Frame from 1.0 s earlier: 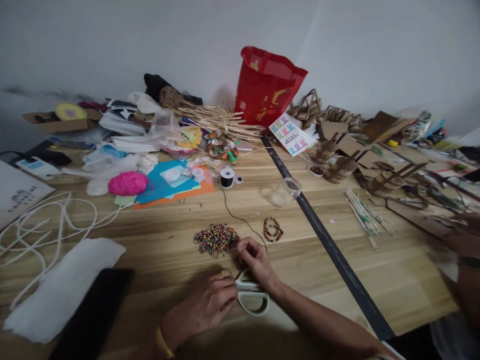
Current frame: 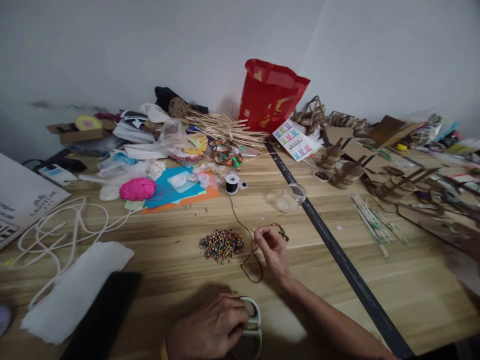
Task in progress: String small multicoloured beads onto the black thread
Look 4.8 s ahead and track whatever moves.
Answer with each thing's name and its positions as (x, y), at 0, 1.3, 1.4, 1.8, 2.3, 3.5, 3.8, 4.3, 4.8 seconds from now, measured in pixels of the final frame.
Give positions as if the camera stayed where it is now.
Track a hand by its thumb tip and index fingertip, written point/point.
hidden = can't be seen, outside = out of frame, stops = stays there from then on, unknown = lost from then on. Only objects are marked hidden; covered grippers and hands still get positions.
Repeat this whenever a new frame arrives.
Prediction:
white-handled scissors: (244, 326) (217, 333) stops
left hand: (242, 328)/(246, 338) (221, 271)/(219, 269) (222, 271)/(219, 268) stops
right hand: (257, 234)/(257, 239) (231, 268)/(232, 273) (231, 269)/(232, 273) (231, 272)/(231, 276) stops

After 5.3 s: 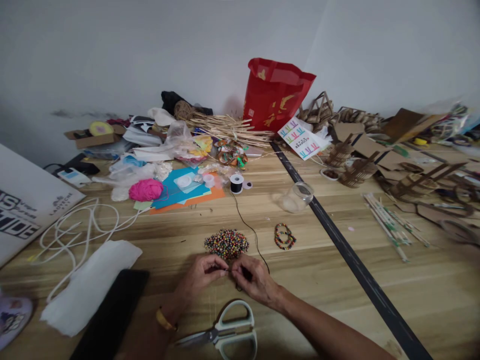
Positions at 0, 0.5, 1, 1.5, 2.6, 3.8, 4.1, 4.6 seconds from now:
black thread: (258, 249) (258, 249) (258, 249) (258, 249) (258, 249) (256, 249) (255, 251) (252, 241)
small dark bead: (229, 270) (229, 270) (229, 270) (229, 270) (229, 270) hidden hidden (267, 270)
right hand: (235, 273)/(234, 277) (235, 273)/(234, 277) (235, 273)/(234, 278) (234, 273)/(234, 278) (235, 273)/(235, 277) (232, 272)/(233, 276) (231, 275)/(231, 278) (250, 275)/(246, 272)

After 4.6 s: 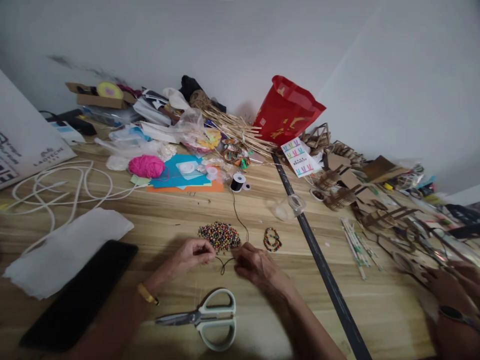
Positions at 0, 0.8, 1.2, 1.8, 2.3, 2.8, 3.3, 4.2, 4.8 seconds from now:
black thread: (247, 236) (252, 246) stops
right hand: (239, 267)/(236, 263) (224, 266)/(221, 261) (217, 259)/(216, 266) (218, 259)/(216, 265) (221, 256)/(220, 254) (219, 257)/(217, 261) stops

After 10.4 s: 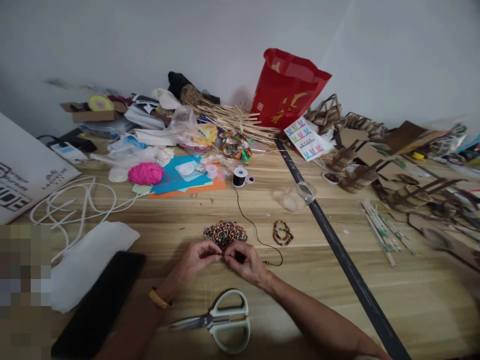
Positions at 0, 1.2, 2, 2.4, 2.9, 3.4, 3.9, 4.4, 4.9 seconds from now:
right hand: (226, 258)/(225, 261) (226, 258)/(225, 262) (226, 258)/(224, 261) (226, 258)/(224, 261) (225, 258)/(224, 261) (224, 263)/(225, 262) (235, 255)/(237, 256) (227, 257)/(228, 256) (223, 261)/(225, 260)

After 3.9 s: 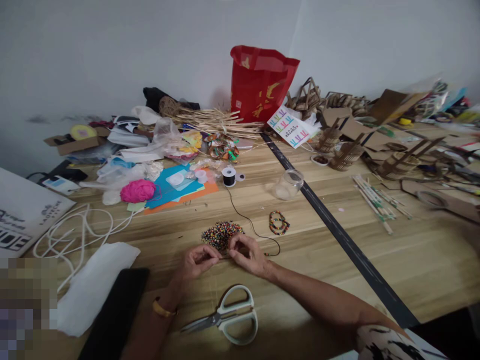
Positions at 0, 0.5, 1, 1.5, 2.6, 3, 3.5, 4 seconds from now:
left hand: (220, 261)/(215, 262) (220, 261)/(217, 253) (218, 256)/(219, 252) (221, 257)/(220, 262) (218, 255)/(223, 256) (220, 255)/(224, 256) (216, 253)/(219, 254) (217, 255)/(217, 251)
right hand: (230, 254)/(233, 254) (224, 257)/(225, 255) (221, 261)/(223, 261) (222, 262)/(224, 262) (228, 241)/(232, 243) (228, 241)/(232, 243) (228, 242)/(231, 244) (225, 253)/(228, 255)

